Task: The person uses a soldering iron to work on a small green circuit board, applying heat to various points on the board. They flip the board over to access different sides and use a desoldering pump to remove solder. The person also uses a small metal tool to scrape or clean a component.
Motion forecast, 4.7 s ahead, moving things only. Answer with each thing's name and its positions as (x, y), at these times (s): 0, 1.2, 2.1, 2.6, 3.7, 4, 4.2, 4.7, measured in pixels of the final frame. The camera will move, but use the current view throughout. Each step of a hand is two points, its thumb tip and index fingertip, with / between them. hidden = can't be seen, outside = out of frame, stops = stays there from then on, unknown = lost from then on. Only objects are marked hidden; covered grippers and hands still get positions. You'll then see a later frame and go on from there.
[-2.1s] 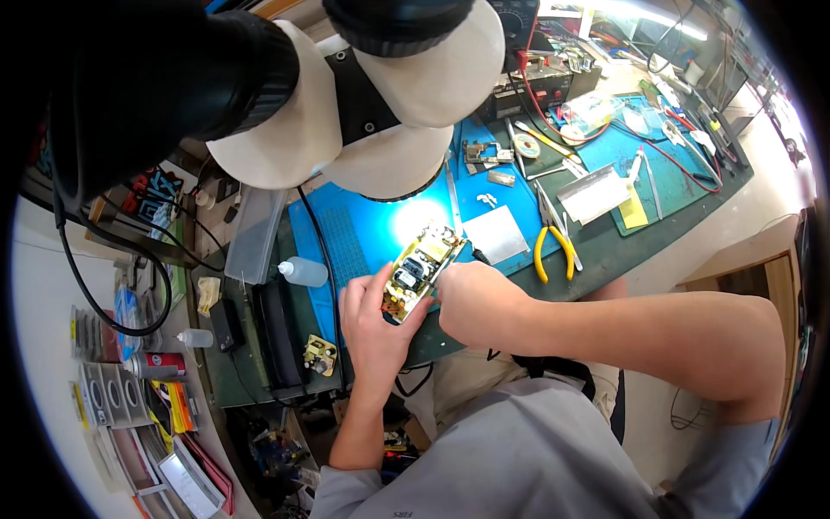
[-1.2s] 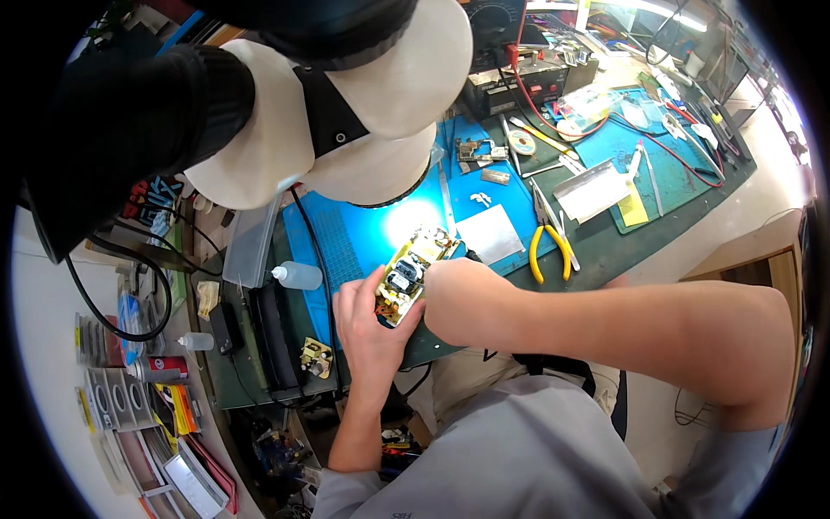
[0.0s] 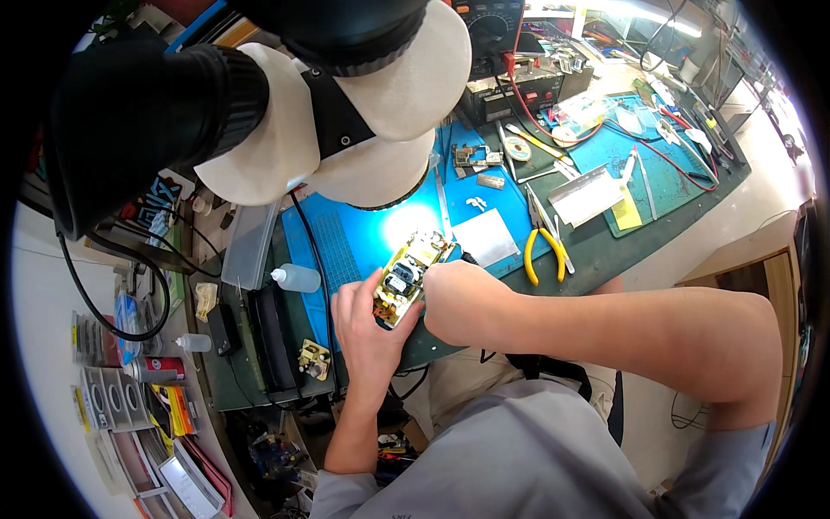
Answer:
right hand: (436, 320)/(444, 311) (437, 316)/(445, 311) (437, 317)/(442, 317) (436, 311)/(441, 304) (437, 312)/(442, 304) (434, 310)/(439, 302) (433, 307)/(437, 302) (427, 292)/(432, 300)

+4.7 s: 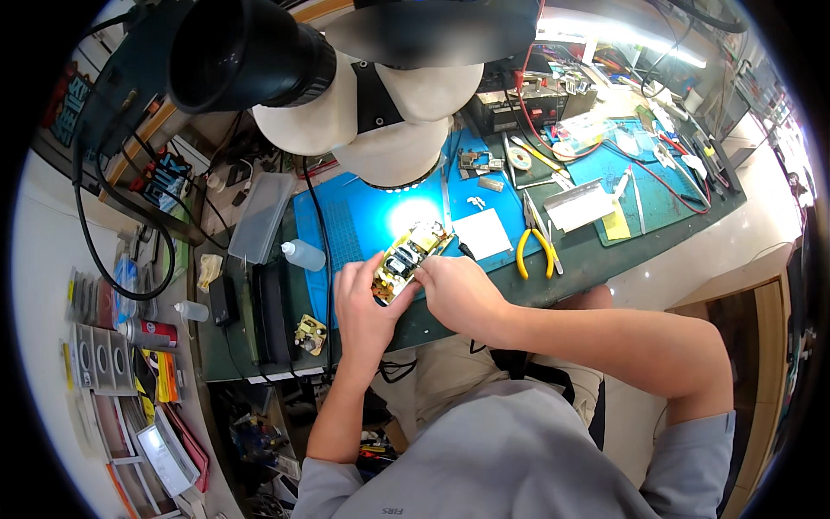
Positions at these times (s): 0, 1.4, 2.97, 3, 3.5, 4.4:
green power supply circuit board: (410, 261) (398, 280) (405, 271) stops
right hand: (425, 281)/(428, 290) (425, 263)/(418, 259) (435, 251)/(430, 249) (434, 251)/(429, 249) (433, 256)/(427, 252) (440, 250)/(433, 245)

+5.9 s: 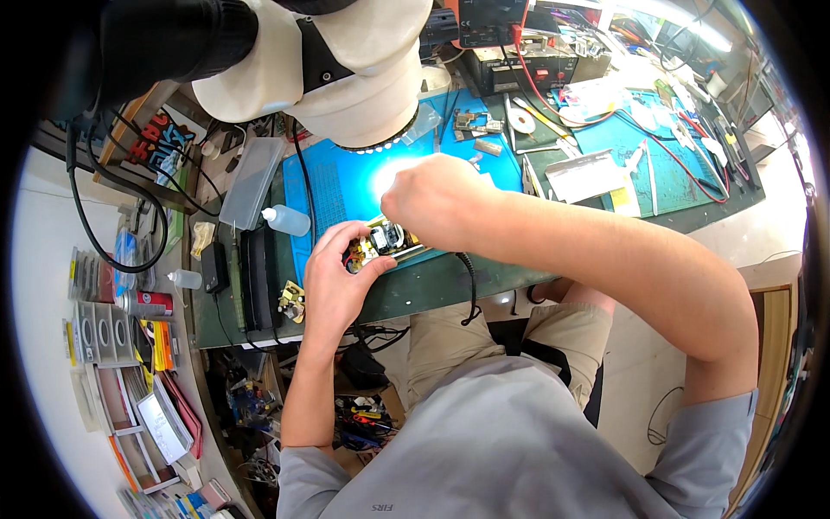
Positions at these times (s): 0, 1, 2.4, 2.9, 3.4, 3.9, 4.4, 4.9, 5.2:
green power supply circuit board: (392, 239) (387, 240) (400, 239) (397, 238) (386, 252) (383, 253) (387, 250) (396, 245) (413, 260)
metal scalpel: hidden hidden (423, 225) (432, 234) (375, 249) (372, 241) (375, 241) (393, 219) (467, 249)
left hand: (388, 261)/(365, 235) (383, 266)/(367, 232) (383, 268)/(372, 231) (380, 273)/(366, 237) (384, 278)/(361, 250) (382, 277)/(353, 233) (384, 276)/(347, 233) (382, 281)/(362, 235) (415, 311)/(389, 259)
right hand: (423, 222)/(418, 217) (425, 224)/(419, 222) (453, 230)/(448, 222) (429, 237)/(420, 218) (394, 252)/(387, 239) (381, 250)/(384, 235) (388, 246)/(380, 233) (408, 230)/(412, 220) (473, 261)/(472, 251)

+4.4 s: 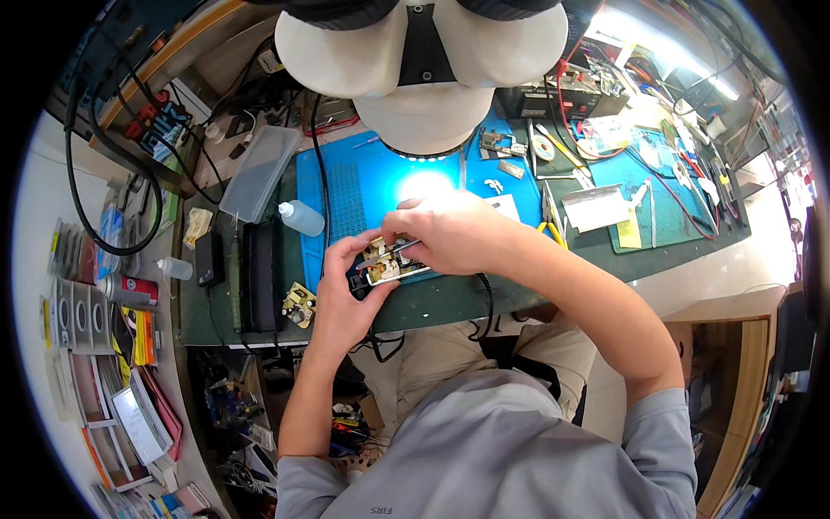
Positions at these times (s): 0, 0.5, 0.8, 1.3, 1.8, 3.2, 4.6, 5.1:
green power supply circuit board: (402, 259) (413, 256) (430, 272) (431, 277) (432, 278) (539, 322) (631, 267) (637, 258)
metal scalpel: (394, 249) (419, 229) (492, 266) (475, 299) (556, 266) (654, 212) (663, 212) (663, 212)
yellow and blue soldering iron: hidden hidden hidden hidden hidden hidden (699, 94) (716, 239)
left hand: (395, 285)/(363, 239) (394, 291)/(380, 242) (427, 323)/(407, 269) (408, 300)/(410, 277) (399, 296)/(407, 276) (525, 351)/(528, 318) (608, 265)/(631, 270) (649, 291)/(625, 270)
right hand: (407, 256)/(399, 242) (433, 242)/(435, 233) (493, 278)/(493, 269) (466, 306)/(465, 284) (557, 286)/(553, 267) (651, 224)/(657, 215) unknown

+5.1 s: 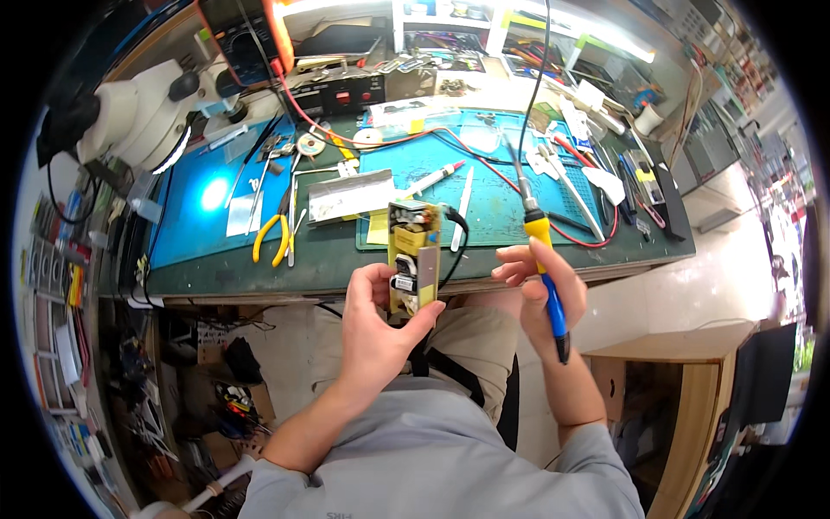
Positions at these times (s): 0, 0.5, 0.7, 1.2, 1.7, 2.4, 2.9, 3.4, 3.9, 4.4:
green power supply circuit board: (414, 262) (419, 260) (416, 255) (389, 271) (417, 272) (404, 261) (399, 267) (397, 268) (402, 266) (422, 260)
yellow and blue soldering iron: (538, 234) (481, 245) (465, 230) (410, 239) (441, 224) (499, 322) (497, 313) (491, 317) (492, 316) (552, 258)
left hand: (435, 307)/(393, 275) (434, 300)/(396, 268) (413, 290)/(399, 270) (379, 294)/(375, 269) (409, 285)/(405, 259) (400, 289)/(393, 266) (401, 291)/(389, 268) (403, 295)/(390, 269) (406, 291)/(396, 267) (417, 282)/(406, 264)
right hand: (522, 296)/(526, 244) (446, 273)/(455, 258) (439, 262)/(441, 243) (400, 286)/(389, 258) (422, 265)/(420, 236) (492, 334)/(501, 308) (496, 319)/(495, 300) (489, 323)/(489, 301) (491, 322)/(488, 302) (522, 285)/(551, 251)

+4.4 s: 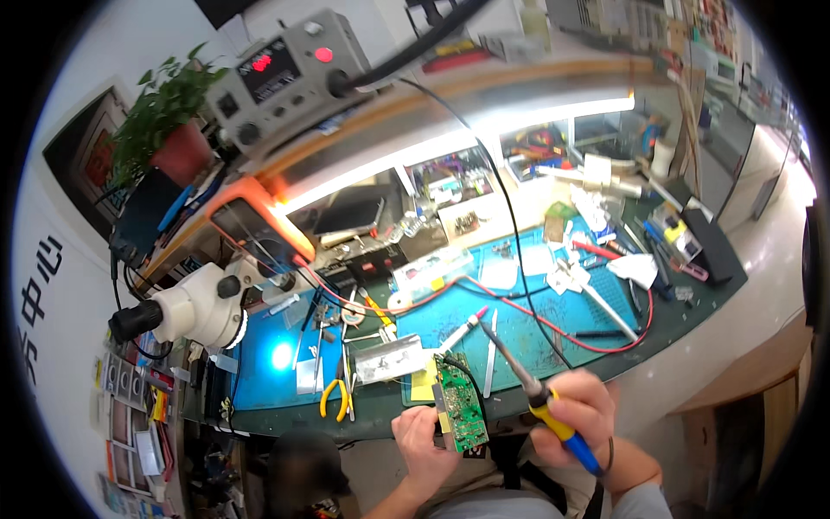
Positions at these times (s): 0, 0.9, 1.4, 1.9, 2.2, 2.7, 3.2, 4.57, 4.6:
green power supply circuit board: (460, 404) (471, 400) (460, 401) (455, 403) (449, 406) (448, 408) stops
yellow and blue soldering iron: (546, 407) (312, 57) (495, 394) (529, 378) (521, 384) (502, 390) (525, 433) (525, 442) (525, 442)
left hand: (459, 422)/(446, 411) (474, 422)/(457, 409) (461, 421)/(442, 408) (451, 428)/(432, 411) (444, 429)/(431, 414) (451, 430)/(434, 415) stops
right hand: (524, 432)/(538, 407) (316, 92)/(304, 71) (488, 413)/(481, 372) (523, 390)/(525, 358) (495, 410)/(500, 382) (479, 420)/(480, 388) (516, 457)/(516, 421) (522, 440)/(516, 428) (522, 439)/(516, 428)

